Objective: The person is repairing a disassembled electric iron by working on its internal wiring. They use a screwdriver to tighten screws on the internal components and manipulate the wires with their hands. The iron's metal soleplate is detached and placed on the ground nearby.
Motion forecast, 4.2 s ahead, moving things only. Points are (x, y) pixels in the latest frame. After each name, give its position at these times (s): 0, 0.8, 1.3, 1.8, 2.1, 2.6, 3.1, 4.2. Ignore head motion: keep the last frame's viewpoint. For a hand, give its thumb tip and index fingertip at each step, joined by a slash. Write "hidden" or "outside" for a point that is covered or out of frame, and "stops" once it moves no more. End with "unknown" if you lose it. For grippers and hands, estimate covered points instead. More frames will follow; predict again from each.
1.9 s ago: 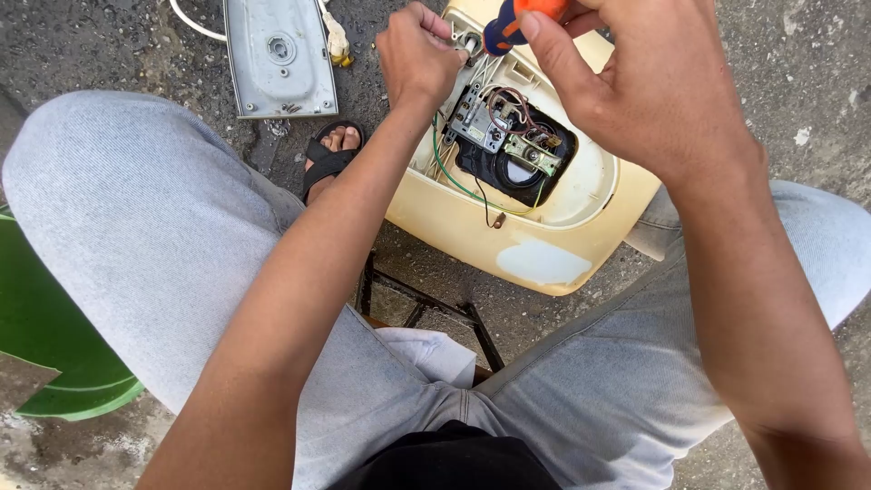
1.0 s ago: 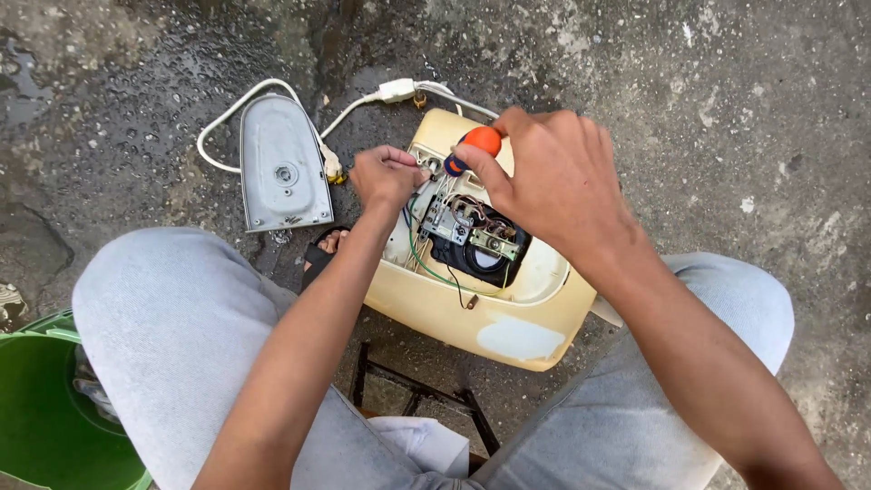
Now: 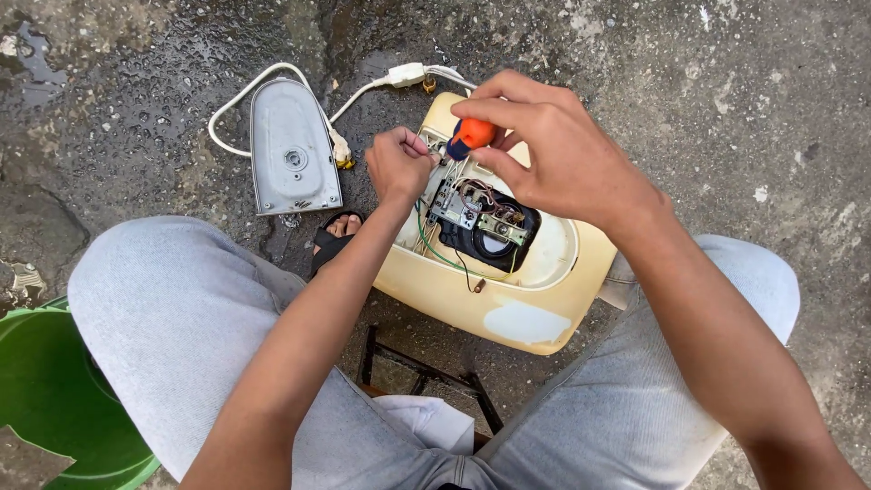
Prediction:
orange and blue screwdriver: (464, 142) (472, 137) (475, 127) (471, 151) (475, 147) (475, 154) (474, 158) (483, 156)
right hand: (485, 158)/(456, 115) (496, 145)/(487, 103) (482, 115)/(487, 74) (460, 157)/(470, 59) (438, 171)/(472, 139) (467, 158)/(512, 150) (451, 192)/(457, 153) (463, 148)/(495, 63)

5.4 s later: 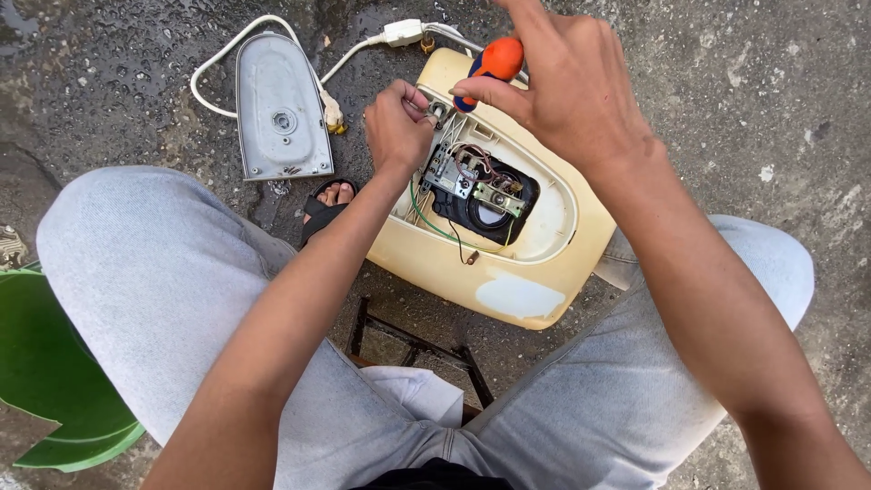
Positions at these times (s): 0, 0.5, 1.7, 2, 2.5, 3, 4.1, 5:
orange and blue screwdriver: (479, 79) (485, 83) (481, 93) (495, 92) (487, 98) (484, 96) (477, 111) (467, 117)
left hand: (426, 124)/(424, 112) (425, 121)/(424, 111) (397, 159)/(403, 162) (378, 156)/(378, 164) (409, 157)/(394, 149) (404, 158)/(392, 150) (361, 101)/(351, 95) outside/(142, 7)
right hand: (459, 91)/outside (471, 89)/outside (462, 75)/(504, 37) (497, 84)/outside (498, 105)/outside (489, 99)/outside (491, 79)/outside (434, 121)/(459, 103)

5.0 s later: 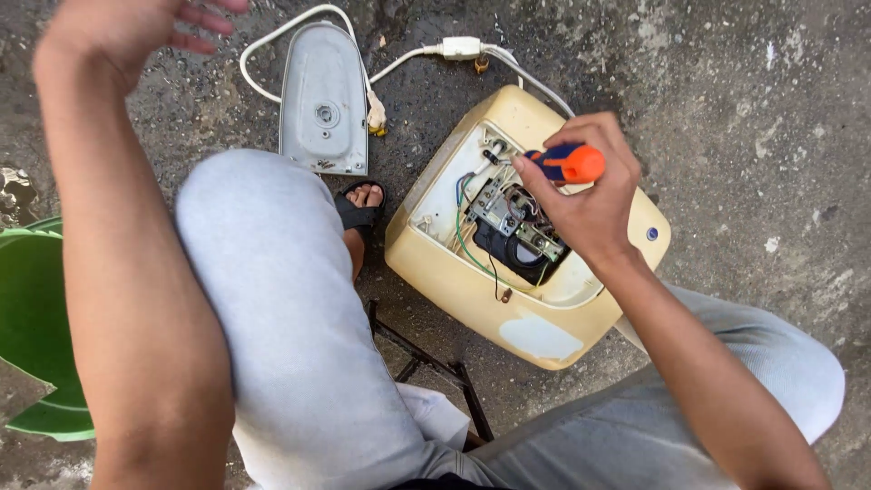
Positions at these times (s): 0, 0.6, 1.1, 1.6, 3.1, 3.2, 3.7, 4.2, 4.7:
orange and blue screwdriver: (553, 163) (622, 196) (633, 181) (646, 183) (715, 228) (708, 223) (703, 206) (683, 216) (690, 201)
left hand: outside (335, 167)/(334, 168) (345, 160)/(346, 167) (343, 173)/(339, 180) (520, 179)/(509, 178) (513, 173)/(503, 175) (514, 160)/(504, 163) (500, 156)/(492, 165) (501, 155)/(494, 165)
right hand: (518, 160)/(548, 149) (583, 189)/(601, 175) (598, 173)/(616, 161) (593, 176)/(614, 162) (667, 212)/(664, 200) (663, 207)/(656, 195) (673, 189)/(665, 176) (640, 200)/(639, 185) (654, 185)/(648, 173)

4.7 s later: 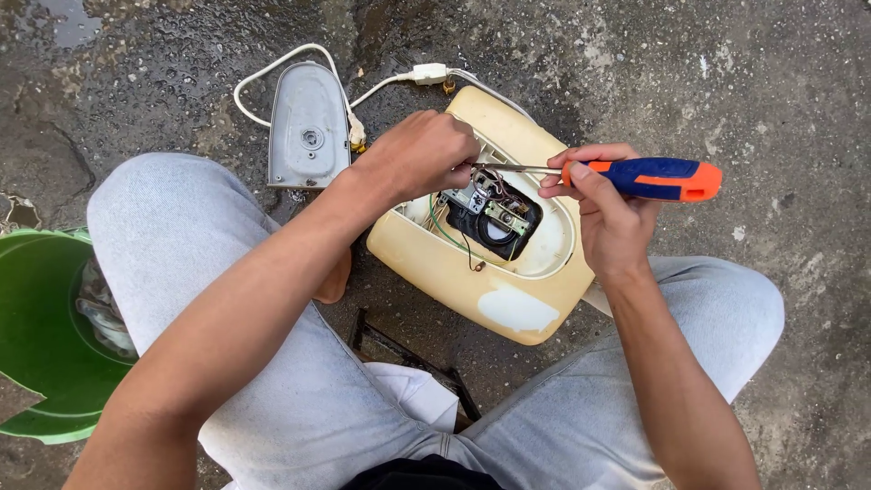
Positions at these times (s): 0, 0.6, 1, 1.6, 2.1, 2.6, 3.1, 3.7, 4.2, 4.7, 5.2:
orange and blue screwdriver: (610, 176) (608, 172) (650, 176) (657, 288) (609, 287) (553, 136) (527, 118) (519, 117) (511, 115) (475, 106) (483, 71)
left hand: (459, 161)/(454, 171) (453, 143)/(449, 149) unknown
right hand: (578, 165)/(574, 158) (584, 162)/(584, 142) (651, 165)/(650, 141) (649, 280)/(648, 259) (604, 279)/(600, 258) (522, 138)/(523, 126) (499, 131)/(496, 119) (494, 128)/(489, 114) (484, 124)/(482, 114) (455, 123)/(474, 94) (451, 118)/(459, 92)

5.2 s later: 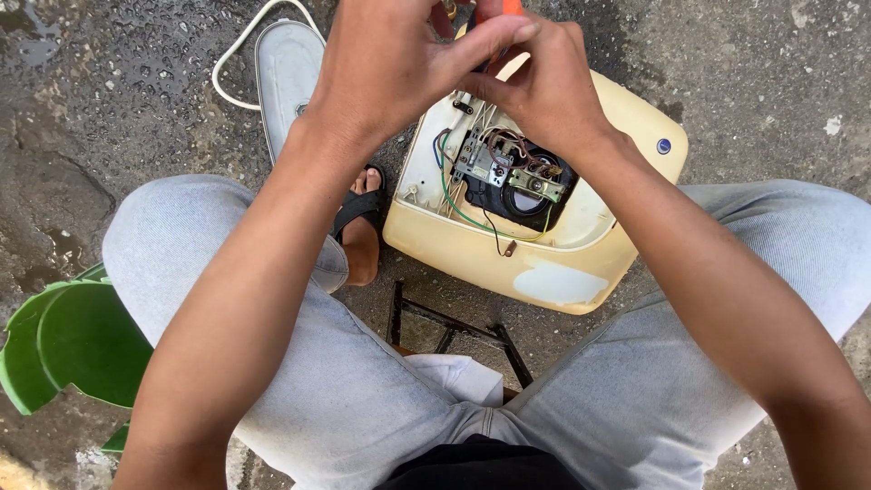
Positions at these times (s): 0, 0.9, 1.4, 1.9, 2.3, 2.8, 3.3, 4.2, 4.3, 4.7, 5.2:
orange and blue screwdriver: (501, 16) (486, 38) (494, 33) (486, 67) (481, 56) (477, 71) (483, 65) (475, 51) stops
left hand: (526, 29)/(492, 16) (518, 68)/(508, 3) (530, 72)/outside (519, 58)/outside (507, 31)/outside (510, 49)/outside (515, 43)/outside (497, 11)/(473, 7) (498, 12)/(478, 9) (497, 16)/(481, 6) (496, 23)/(467, 7)
right hand: (464, 81)/(471, 46) (460, 99)/(468, 42) (474, 94)/(481, 46) (459, 120)/(479, 38) (463, 101)/(473, 47) (471, 112)/(463, 50) (456, 103)/(479, 55) (465, 95)/(475, 39) (465, 93)/(474, 50) (451, 79)/(485, 21) (454, 85)/(482, 49)

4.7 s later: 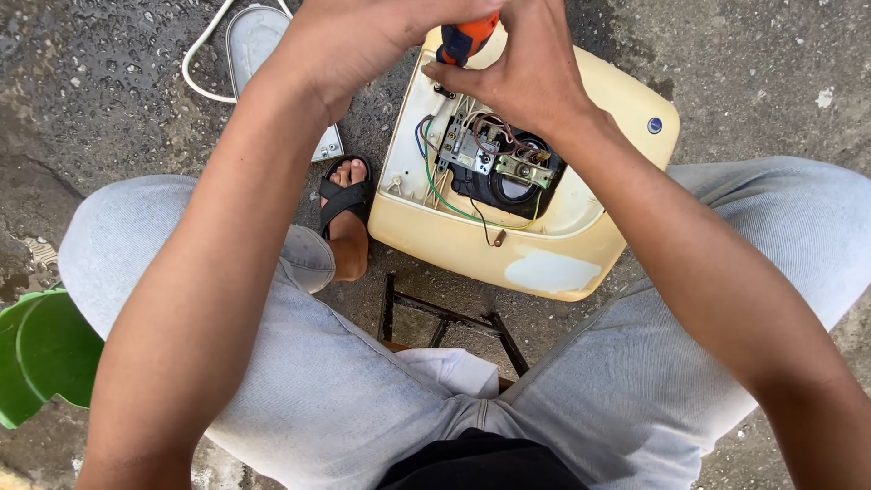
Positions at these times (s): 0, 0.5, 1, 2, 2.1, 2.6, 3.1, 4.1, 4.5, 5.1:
orange and blue screwdriver: (463, 41) (463, 41) (462, 62) (458, 68) (461, 72) (447, 60) (449, 45) (451, 61) (455, 56) (454, 66)
left hand: (477, 8)/outside (477, 16)/outside (485, 31)/outside (491, 38)/outside (494, 40)/outside (483, 26)/outside (480, 35)/outside (481, 34)/outside (480, 28)/outside (485, 35)/outside
right hand: (435, 75)/(468, 13) (439, 82)/(466, 43) (448, 104)/(442, 47) (423, 110)/(453, 67) (414, 108)/(455, 68) (425, 92)/(443, 44) (445, 101)/(450, 64) (444, 101)/(452, 47) (402, 94)/(453, 33) (400, 93)/(450, 58)

